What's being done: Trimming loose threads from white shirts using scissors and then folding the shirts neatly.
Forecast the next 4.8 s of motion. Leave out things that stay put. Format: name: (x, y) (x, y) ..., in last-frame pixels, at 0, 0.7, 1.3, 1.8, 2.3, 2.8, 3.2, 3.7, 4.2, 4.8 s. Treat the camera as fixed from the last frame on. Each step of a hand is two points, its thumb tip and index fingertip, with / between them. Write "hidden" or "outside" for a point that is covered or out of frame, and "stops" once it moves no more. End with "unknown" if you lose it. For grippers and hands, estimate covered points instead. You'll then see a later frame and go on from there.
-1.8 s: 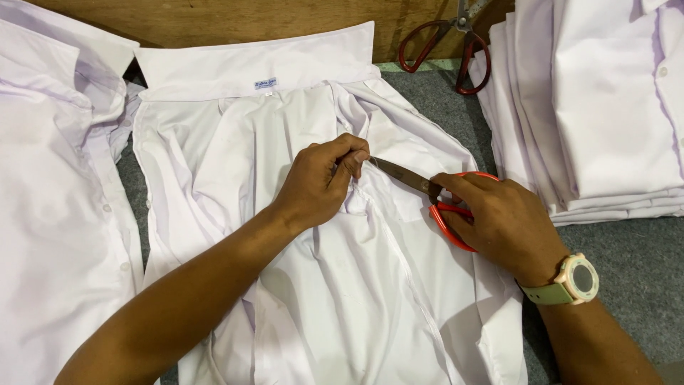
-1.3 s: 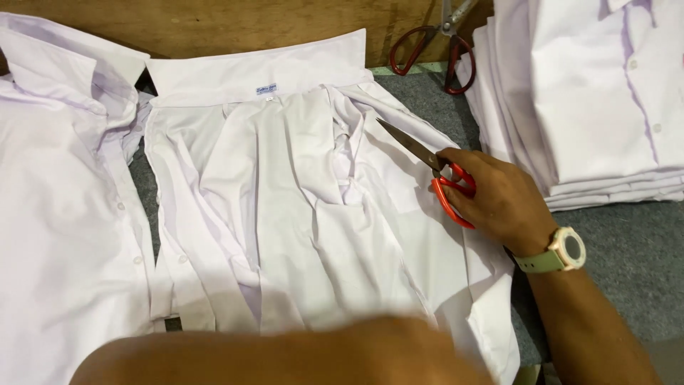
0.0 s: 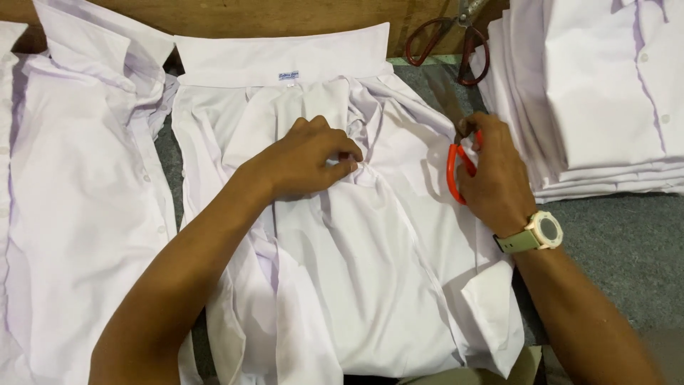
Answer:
scissors with bright orange-red handles: (463, 127) (474, 126) (472, 123) (446, 144) (466, 127) (425, 174) (408, 196) (473, 151) (464, 161) (459, 167)
left hand: (355, 166)/(358, 163) (356, 156)/(361, 116) (356, 123)/(354, 124) (355, 106)/(364, 111) (388, 143)/(392, 126) (385, 145)/(404, 131) (386, 163)/(402, 147) (387, 170)/(398, 152) (382, 146)/(387, 146) (376, 138)/(383, 143)
right hand: (464, 163)/(469, 117) (476, 170)/(484, 117) (477, 165)/(475, 123) (439, 170)/(454, 130) (427, 159)/(465, 120) (430, 173)/(433, 156) (415, 181)/(412, 185) (478, 152)/(479, 132) (468, 186)/(466, 161) (477, 187)/(463, 159)

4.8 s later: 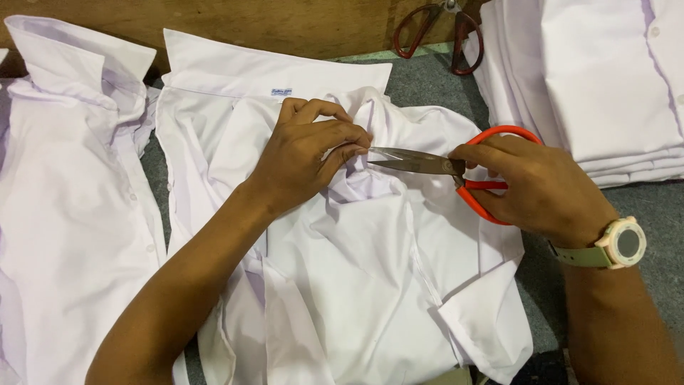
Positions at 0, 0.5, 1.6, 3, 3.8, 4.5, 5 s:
scissors with bright orange-red handles: (453, 166) (441, 163) (429, 164) (416, 169) (454, 132) (478, 109) (420, 142)
white shirt with blue collar label: (342, 219) (341, 221) (339, 222) (340, 222) (350, 224) (329, 240) (334, 230)
left hand: (358, 142)/(366, 147) (363, 144)/(367, 151) (369, 147)/(369, 155) (365, 147)/(367, 164) outside (147, 330)/(150, 309) outside
right hand: (474, 186)/(456, 156) (463, 175)/(445, 152) (446, 169)/(432, 154) (432, 181)/(417, 157) (441, 157)/(456, 134) (477, 147)/(481, 101) unknown

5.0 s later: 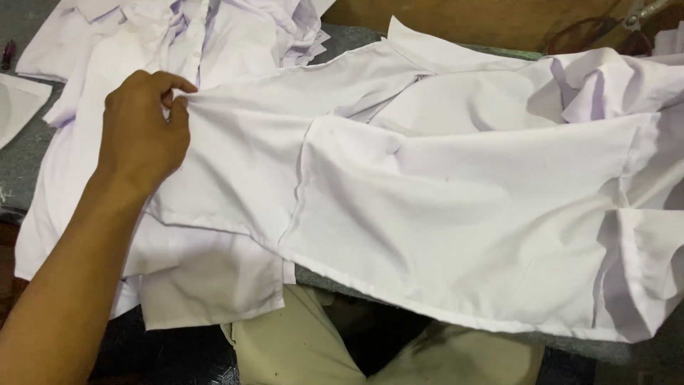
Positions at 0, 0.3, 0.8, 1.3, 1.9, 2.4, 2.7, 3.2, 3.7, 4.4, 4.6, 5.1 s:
scissors with bright orange-red handles: (563, 132) (520, 137) (420, 149) (401, 168) (400, 181) (378, 204) (378, 197) (376, 195) (376, 193) stops
white shirt with blue collar label: (449, 187) (445, 194) (409, 172) stops
left hand: (175, 99)/(193, 94) (259, 124)/(267, 114) (302, 194)/(313, 171) (301, 180)/(304, 181) (291, 183)/(296, 160) (288, 168)/(294, 177) (267, 185)/(270, 194) (287, 254)/(290, 242) (295, 246)/(295, 252) (271, 263)/(276, 271) (292, 348)/(304, 340) (324, 373)/(332, 332)

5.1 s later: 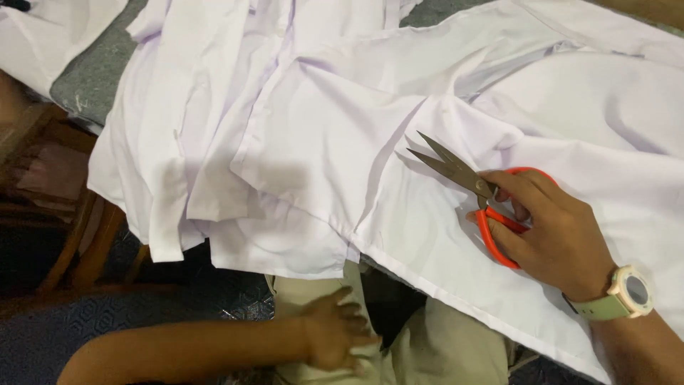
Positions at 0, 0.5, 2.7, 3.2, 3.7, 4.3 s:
scissors with bright orange-red handles: (482, 188) (491, 185) hidden hidden outside outside
white shirt with blue collar label: (513, 158) (513, 158) (509, 166) (507, 165) (535, 178) (542, 181)

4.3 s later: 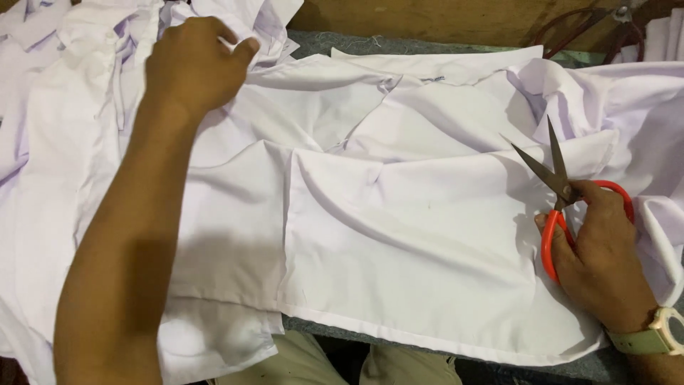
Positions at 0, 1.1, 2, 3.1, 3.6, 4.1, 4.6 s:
scissors with bright orange-red handles: (565, 194) (570, 195) (568, 196) (570, 196) (571, 196) (594, 190) outside
white shirt with blue collar label: (427, 192) (429, 191) (433, 187) (425, 181) (427, 179) (433, 182) (423, 178)
left hand: (255, 42)/(238, 44) (317, 23)/(305, 9) (324, 35)/(328, 11) (351, 27)/(315, 41) (323, 57)/(320, 55) (327, 58)/(310, 64) (364, 76)/(337, 72)
right hand: (548, 221)/(564, 184) (547, 225)/(573, 189) (550, 229)/(576, 189) (549, 230)/(580, 185) (552, 231)/(580, 186) (572, 221)/(604, 180) (660, 290)/outside

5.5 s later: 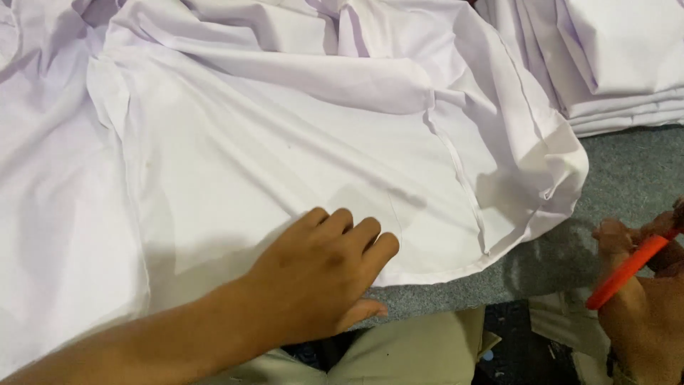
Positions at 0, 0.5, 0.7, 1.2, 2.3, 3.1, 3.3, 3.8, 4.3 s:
scissors with bright orange-red handles: (665, 235) (601, 195) (600, 190) (629, 223) (543, 273) (531, 272) (535, 274) (553, 276) (429, 232)
white shirt with blue collar label: (299, 134) (302, 144) (301, 149) (299, 152) (299, 152) (299, 152) (299, 152) (299, 152) (291, 158)
left hand: (381, 314)/(369, 257) (311, 289)/(312, 284) (275, 287)/(289, 299) (297, 293)/(296, 308) (352, 255)/(380, 265) (398, 333)/(393, 351) outside outside (242, 320)/(246, 283)
right hand: (610, 222)/(637, 234) (546, 209)/(613, 180) (547, 212)/(611, 177) (584, 211)/(625, 214) (518, 293)/(554, 268) (509, 291)/(542, 264) (512, 287)/(546, 267) (524, 290)/(551, 271) (433, 266)/(433, 224)

